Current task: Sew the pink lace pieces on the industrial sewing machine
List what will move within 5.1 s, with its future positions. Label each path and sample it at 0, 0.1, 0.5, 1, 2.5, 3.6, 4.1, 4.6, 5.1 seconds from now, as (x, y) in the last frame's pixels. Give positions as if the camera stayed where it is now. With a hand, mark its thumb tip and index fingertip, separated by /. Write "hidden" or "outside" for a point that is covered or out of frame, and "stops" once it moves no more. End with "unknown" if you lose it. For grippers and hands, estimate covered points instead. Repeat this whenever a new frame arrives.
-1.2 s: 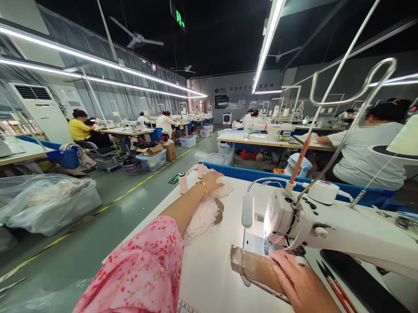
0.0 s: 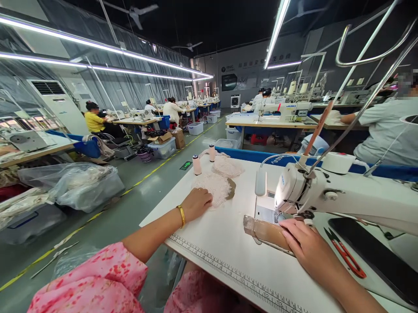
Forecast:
pale pink lace piece: (212, 189) (213, 189) (241, 218) (283, 251) (269, 234) hidden (262, 240) (275, 238) (274, 235)
left hand: (210, 203)/(209, 206) (211, 202)/(209, 206) (237, 205)/(237, 208) (282, 264)/(279, 224) (265, 225)/(273, 229) unknown
right hand: (285, 230)/(278, 226) (285, 230)/(278, 226) (268, 247)/(264, 220) (275, 242)/(283, 255) (283, 232)/(281, 234) unknown

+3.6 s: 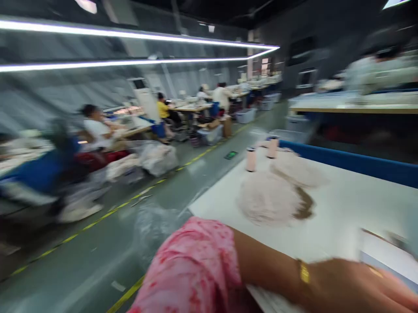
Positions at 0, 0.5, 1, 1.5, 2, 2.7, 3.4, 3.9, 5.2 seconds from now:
pale pink lace piece: hidden outside (377, 306) (381, 304) outside outside (397, 312) (405, 292) (409, 287)

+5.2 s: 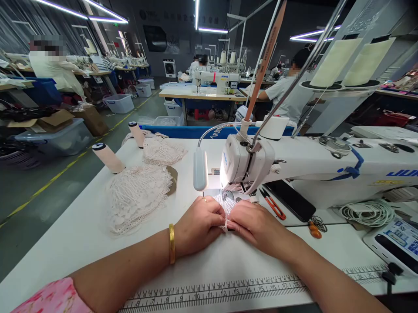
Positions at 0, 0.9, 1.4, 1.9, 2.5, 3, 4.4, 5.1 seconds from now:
pale pink lace piece: (225, 209) (228, 203) (225, 200) (224, 197) (221, 192) (219, 187) (229, 222) (229, 217)
left hand: (225, 223)/(225, 230) (224, 210)/(225, 215) (225, 213)/(225, 220) (223, 214)/(224, 218) (219, 213)/(225, 216) (220, 205)/(223, 209) (218, 211)/(218, 214) (222, 213)/(220, 214)
right hand: (228, 220)/(237, 229) (230, 216)/(230, 212) (236, 210)/(229, 218) (240, 213)/(228, 216) (240, 213)/(227, 216) (241, 208)/(227, 205) (243, 210)/(232, 215) (245, 211)/(231, 214)

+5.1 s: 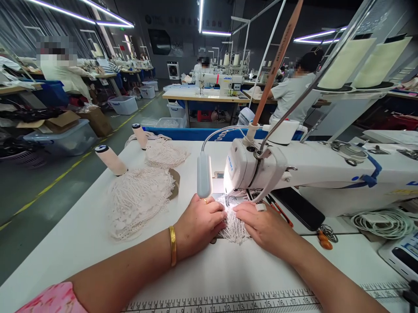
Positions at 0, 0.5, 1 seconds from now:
pale pink lace piece: (233, 223) (228, 211) (229, 206)
left hand: (226, 220)/(224, 221) (224, 228)/(227, 234) (223, 224)/(228, 228)
right hand: (250, 217)/(235, 220) (246, 224)/(231, 228) (245, 221)/(233, 226)

